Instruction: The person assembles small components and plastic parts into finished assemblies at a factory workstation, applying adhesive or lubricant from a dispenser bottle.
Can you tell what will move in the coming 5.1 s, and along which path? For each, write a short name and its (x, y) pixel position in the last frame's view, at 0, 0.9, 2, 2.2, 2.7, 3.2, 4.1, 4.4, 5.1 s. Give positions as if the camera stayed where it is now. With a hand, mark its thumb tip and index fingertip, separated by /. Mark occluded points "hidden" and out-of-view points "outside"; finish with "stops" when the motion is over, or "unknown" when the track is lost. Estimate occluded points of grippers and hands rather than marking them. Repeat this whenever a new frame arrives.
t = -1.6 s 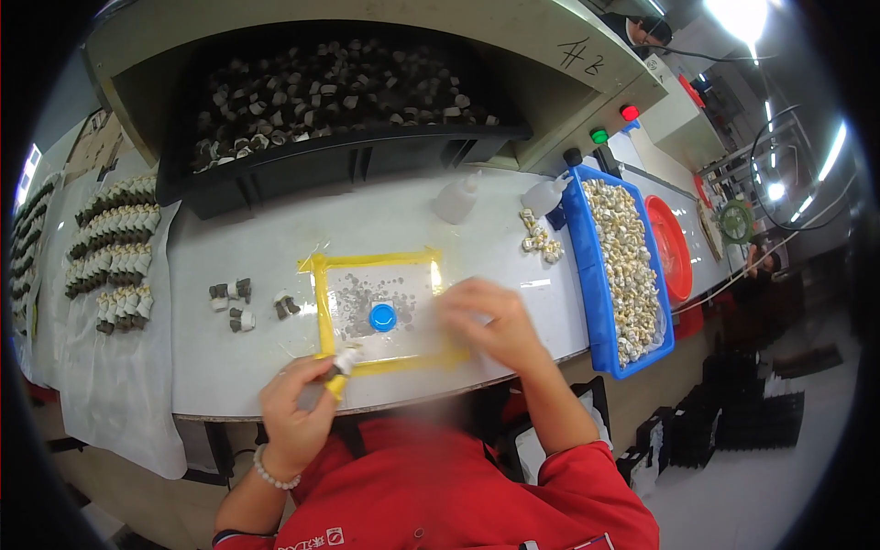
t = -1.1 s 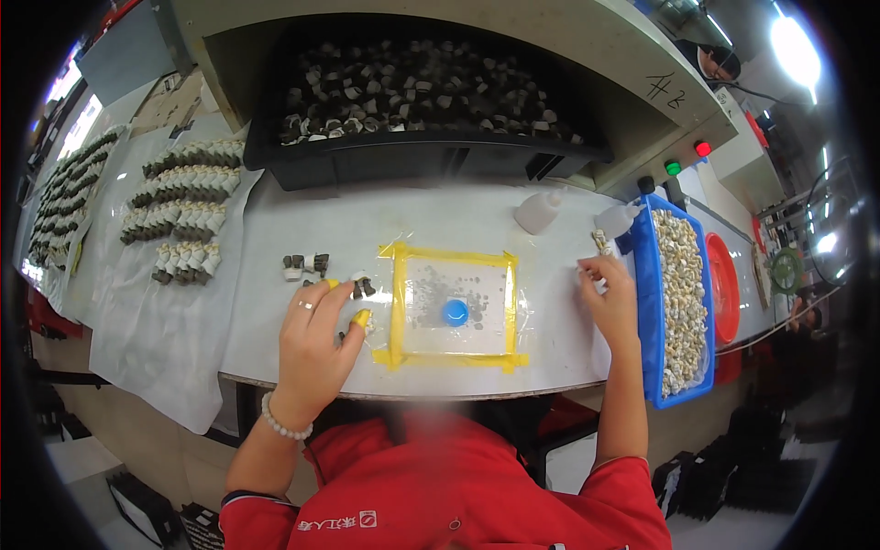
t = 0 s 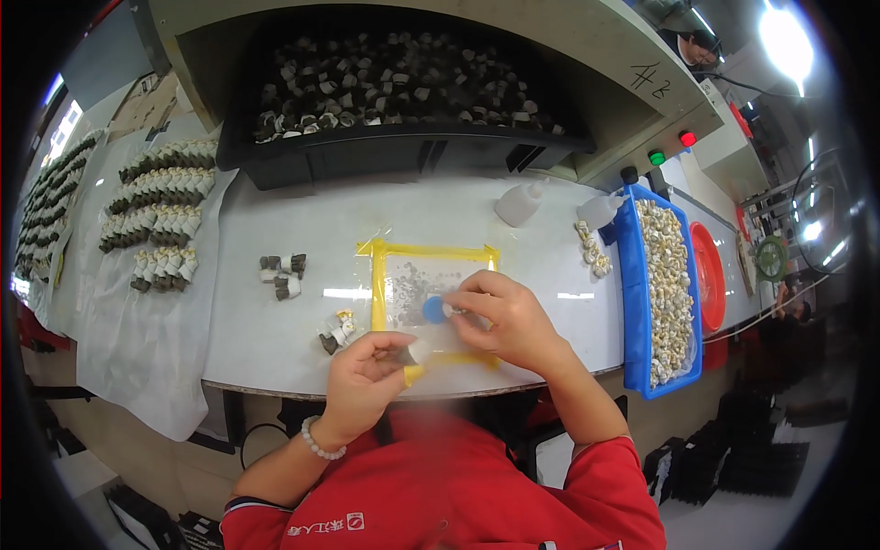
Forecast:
olive and white figurine lower body: (406, 355) (416, 349) (342, 327) (342, 323) (322, 329) (410, 370) (284, 323) (324, 335) (323, 336)
white and yellow figurine upper body: (452, 309) (445, 339) (355, 312) (355, 310) (341, 320) (426, 358) (298, 305) (332, 315) (330, 316)
white and yellow figurine upper body: hidden hidden hidden hidden hidden (572, 275) (571, 270) (560, 273) (538, 279)
left hand: (411, 372)/(407, 339) (412, 366)/(412, 336) (312, 339)/(342, 313) (312, 326)/(342, 306) (287, 347)/(321, 313) (372, 359)/(409, 349) (292, 344)/(284, 318) (315, 359)/(316, 327) (291, 316)/(289, 283)
right hand: (465, 315)/(453, 297) (452, 347)/(437, 323) (572, 286)/(571, 272) (594, 262)/(601, 247) (574, 272)/(577, 257) (435, 372)/(419, 346) (571, 287)/(574, 270) (560, 278)/(565, 264) (545, 288)/(541, 270)

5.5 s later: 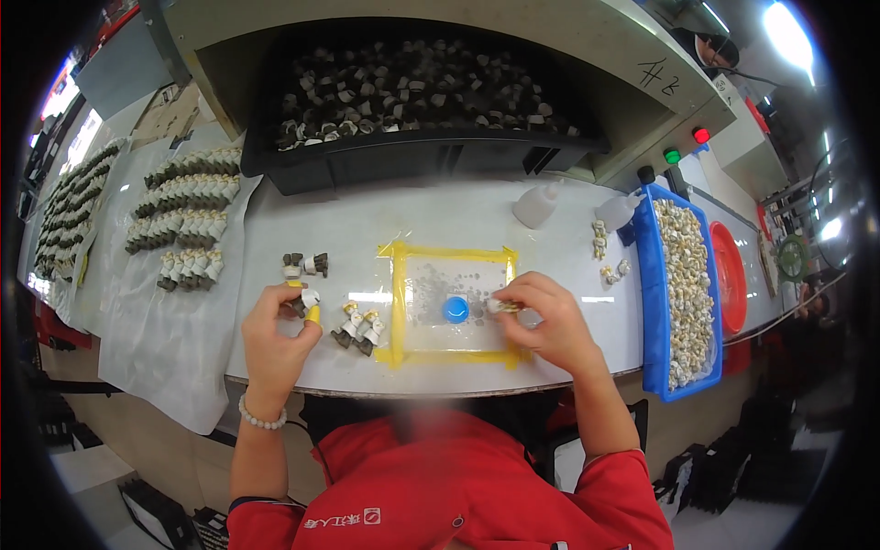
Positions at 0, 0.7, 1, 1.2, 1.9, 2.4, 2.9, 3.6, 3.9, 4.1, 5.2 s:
olive and white figurine lower body: (304, 301) (436, 359) (436, 355) (436, 353) (445, 366) (448, 361) (449, 356) (303, 317) (332, 327) stops
white and yellow figurine upper body: (500, 305) (465, 309) (467, 324) (461, 342) (458, 361) (466, 356) (470, 352) (320, 303) (340, 309) stops
olive and white figurine lower body: (315, 264) (315, 264) (315, 264) (315, 264) (315, 264) (315, 264) (315, 264) (315, 264) (315, 264) (315, 264) (383, 355)
white and yellow figurine upper body: (609, 275) (609, 275) (609, 275) (609, 275) (609, 275) (609, 275) (609, 275) (613, 277) (577, 279) (553, 297) (465, 308)
left hand: (311, 322)/(302, 296) (435, 378)/(436, 346) unknown
right hand: (509, 311)/(502, 292) (476, 315)/(467, 300) (476, 332)/(465, 313) (472, 349)/(459, 330) (469, 368)/(455, 350) (475, 366)/(461, 339) (473, 363)/(460, 336) (612, 282)/(616, 268) (570, 290)/(572, 267) (551, 308)/(554, 286) (470, 318)/(464, 299)

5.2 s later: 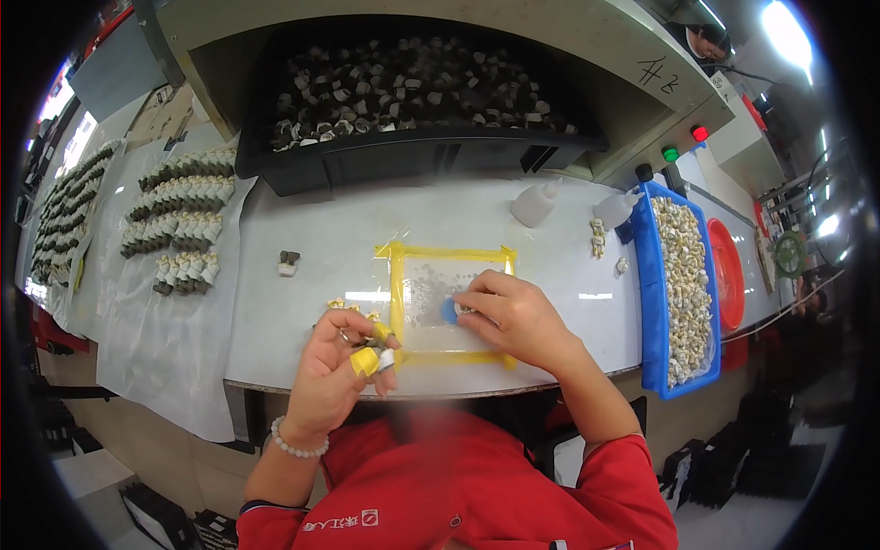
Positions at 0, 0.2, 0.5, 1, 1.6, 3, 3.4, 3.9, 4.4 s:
olive and white figurine lower body: (381, 356) (393, 354) (402, 353) (439, 358) (444, 366) (309, 330) stops
white and yellow figurine upper body: (462, 308) (457, 308) (464, 307) (460, 353) (459, 365) (319, 310) stops
olive and white figurine lower body: (289, 263) (289, 263) (289, 263) (289, 263) (289, 263) (284, 272) (411, 351) (443, 362) (447, 362)
white and yellow figurine upper body: (622, 265) (622, 265) (622, 265) (622, 265) (622, 265) (532, 300) (507, 300) (507, 295) (459, 310)
left hand: (368, 355)/(370, 323) (390, 365)/(399, 331) (398, 361)/(411, 335) (419, 353)/(444, 351) (425, 362)/(446, 362) (290, 292)/(286, 271) (407, 365)/(412, 335) (440, 376)/(442, 350) (442, 376)/(438, 348)
right hand: (467, 317)/(461, 298) (466, 318)/(459, 301) (470, 319)/(462, 300) (468, 361)/(457, 335) (467, 370)/(457, 345) (531, 304)/(533, 292) (513, 318)/(507, 304) (508, 308)/(505, 289) (473, 316)/(460, 301)

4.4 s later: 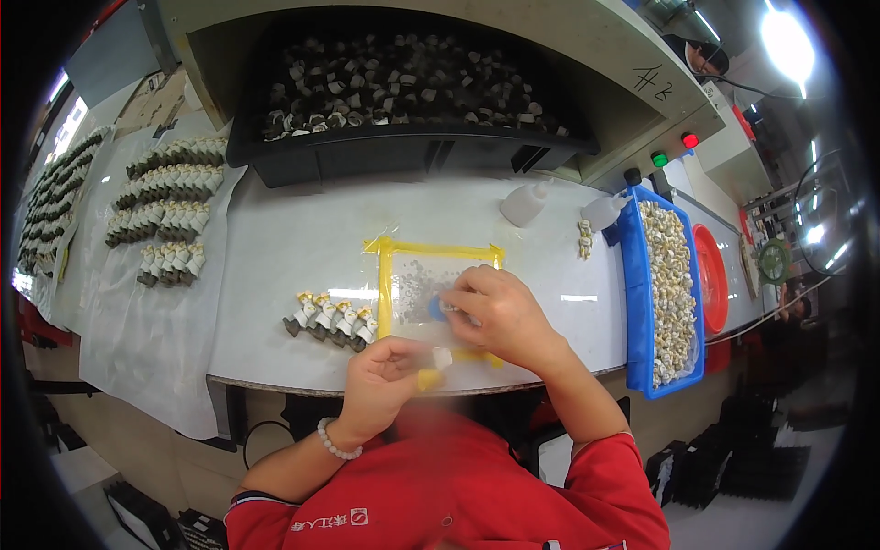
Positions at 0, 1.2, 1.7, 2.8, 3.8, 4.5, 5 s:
olive and white figurine lower body: (319, 327) (319, 327) (319, 327) (319, 327) (326, 326) (323, 323) (213, 315)
white and yellow figurine upper body: (307, 304) (307, 304) (307, 304) (307, 304) (316, 302) (314, 298) (206, 291)
olive and white figurine lower body: (435, 359) (435, 357) (273, 317) (289, 314) (296, 308) hidden hidden
white and yellow figurine upper body: (448, 307) (447, 352) (277, 299) (294, 297) (298, 295) (300, 290) (308, 297)
left hand: (430, 374)/(425, 345) (423, 372)/(421, 349) (269, 335)/(263, 309) (271, 341)/(280, 302) (303, 345)/(302, 309) (353, 354)/(316, 306) (371, 347)/(332, 294)
right hand: (461, 314)/(448, 298) (460, 361)/(446, 341) (440, 355)/(431, 323) (379, 343)/(368, 311) (374, 349)/(363, 320) (373, 347)/(374, 339) (418, 363)/(413, 351)

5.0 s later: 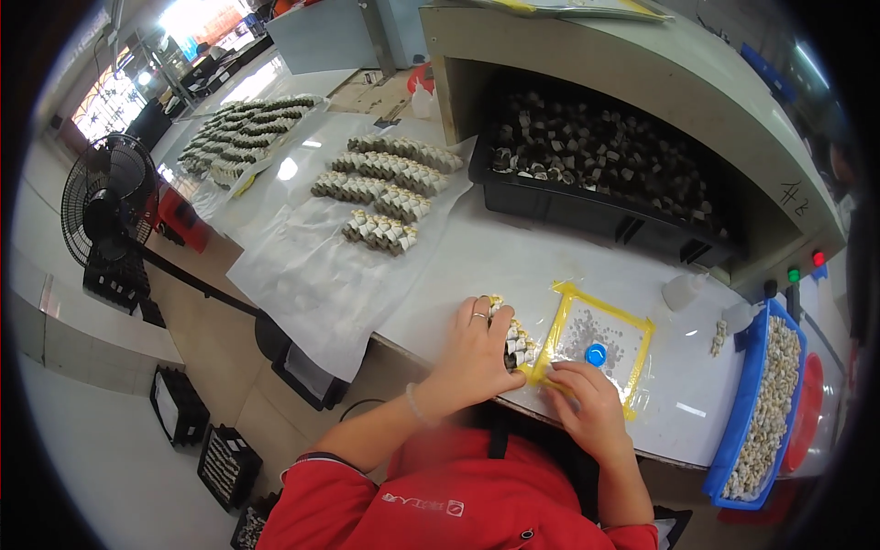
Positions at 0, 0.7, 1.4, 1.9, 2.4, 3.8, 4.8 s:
assembled white and olive figurine: (525, 352) (334, 232) (343, 220) hidden hidden hidden hidden
olive and white figurine lower body: (514, 348) (323, 236) (334, 221) hidden hidden hidden hidden
white and yellow figurine upper body: (521, 337) (328, 223) (340, 210) hidden hidden hidden hidden
olive and white figurine lower body: (415, 286) (315, 232) (326, 216) hidden hidden hidden hidden
white and yellow figurine upper body: (514, 326) (319, 219) (332, 206) hidden hidden hidden hidden
olive and white figurine lower body: hidden (306, 228) (319, 213) hidden hidden hidden hidden
white and yellow figurine upper body: (414, 265) (312, 216) (325, 204) hidden hidden hidden hidden
left hand: (519, 367)/(509, 311) (342, 254)/(313, 212) (335, 226)/(321, 203) (352, 250)/(324, 187) (359, 251)/(341, 180) (559, 180)/(544, 133) (577, 213)/(558, 193)
right hand: (554, 391)/(556, 379) (653, 406)/(656, 399) (653, 404)/(655, 398) (654, 403)/(655, 396) (653, 404)/(655, 398) (645, 405)/(648, 401) (588, 145)/(599, 135)

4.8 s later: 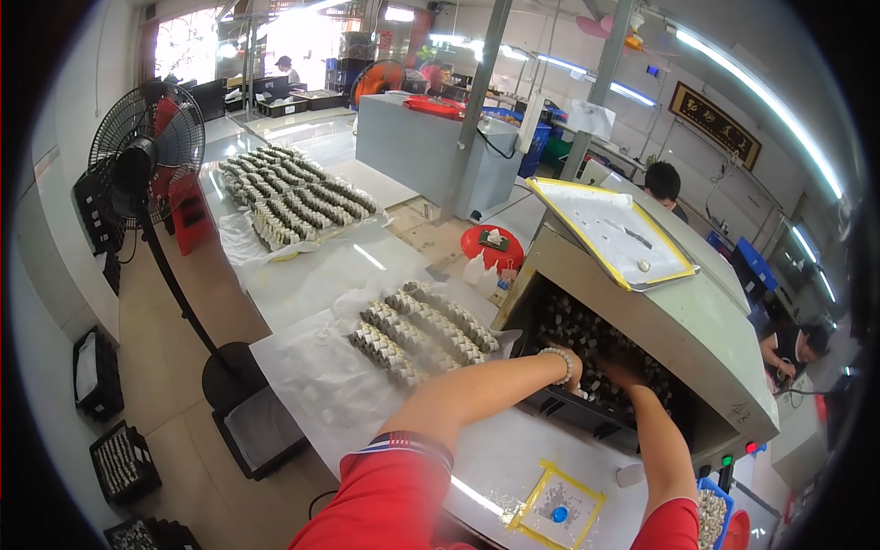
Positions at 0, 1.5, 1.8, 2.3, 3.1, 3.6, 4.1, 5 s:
handful of olive and white figurine parts: hidden (591, 376) (598, 367) (539, 415) (507, 448) stops
left hand: (565, 405)/(554, 383) (578, 388)/(589, 350) (584, 382)/(600, 341) (522, 441)/(551, 392) (489, 453)/(507, 409) (466, 466)/(482, 440) (454, 468)/(469, 452) (461, 495)/(468, 480)
right hand: (594, 354)/(604, 344) (596, 342)/(584, 352) (613, 340)/(600, 346) (569, 391)/(551, 391) (511, 433)/(517, 413) (502, 541)/(497, 526) (471, 538)/(466, 529) (485, 539)/(477, 535)

